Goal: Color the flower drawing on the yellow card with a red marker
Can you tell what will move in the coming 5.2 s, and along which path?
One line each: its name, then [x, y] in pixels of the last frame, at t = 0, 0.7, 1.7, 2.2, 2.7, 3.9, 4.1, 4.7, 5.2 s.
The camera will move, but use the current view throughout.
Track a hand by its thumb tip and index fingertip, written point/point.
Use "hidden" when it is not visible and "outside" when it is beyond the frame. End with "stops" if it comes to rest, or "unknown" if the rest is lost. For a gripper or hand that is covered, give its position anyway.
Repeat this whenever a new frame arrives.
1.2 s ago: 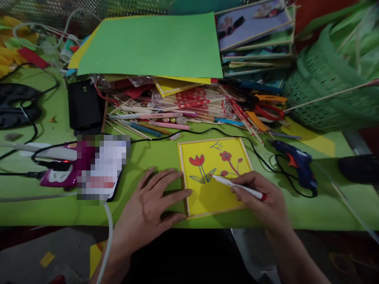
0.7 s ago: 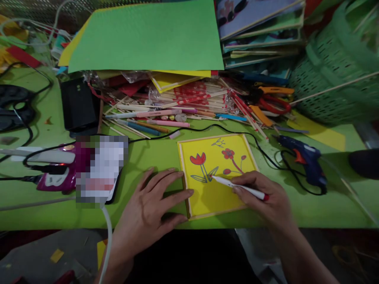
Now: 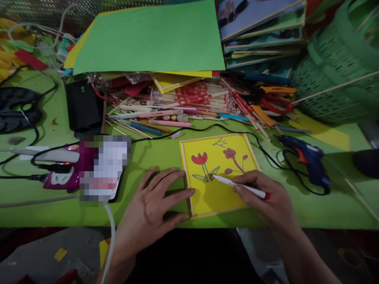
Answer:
white marker with red tip: [241, 187] [240, 187] [242, 185] [244, 183] [245, 183] [240, 189] [239, 188] [247, 182] [246, 182]
right hand: [235, 186]/[234, 185] [235, 187]/[233, 186] [236, 184]/[235, 184] [238, 180]/[238, 180] [240, 181]/[240, 181] [237, 188]/[234, 189] [236, 188]/[232, 187] [243, 181]/[243, 182] [242, 181]/[241, 182]

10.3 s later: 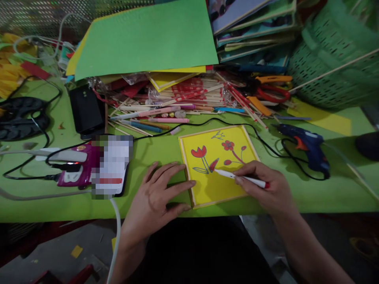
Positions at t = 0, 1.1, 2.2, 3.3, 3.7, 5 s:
white marker with red tip: [242, 178] [242, 179] [238, 174] [230, 157] stops
right hand: [237, 177]/[235, 177] [237, 178]/[235, 178] [233, 175]/[234, 173] [223, 157]/[225, 157] stops

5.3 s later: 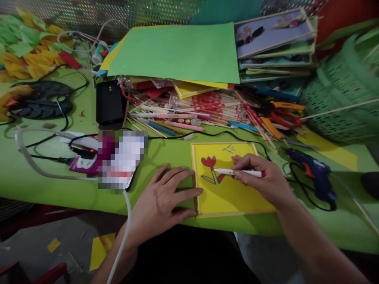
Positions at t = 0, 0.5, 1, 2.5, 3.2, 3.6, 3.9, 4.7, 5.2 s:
right hand: [233, 172]/[235, 173] [233, 173]/[236, 174] [232, 171]/[233, 172] [234, 171]/[236, 172] [234, 173]/[238, 176] [234, 173]/[237, 177] [235, 174]/[239, 178] stops

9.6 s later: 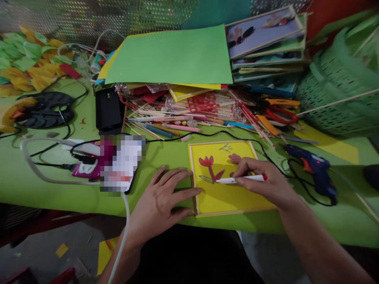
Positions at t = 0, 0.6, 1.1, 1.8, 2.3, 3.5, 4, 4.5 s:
white marker with red tip: [242, 180] [239, 175] [240, 178] [242, 180] [242, 181] [242, 181] [242, 181] [254, 172]
right hand: [234, 180]/[238, 182] [232, 176]/[237, 178] [234, 177]/[240, 180] [235, 179]/[239, 181] [234, 180]/[239, 182] [235, 181]/[240, 182] [234, 181]/[238, 181] [246, 170]/[248, 170]

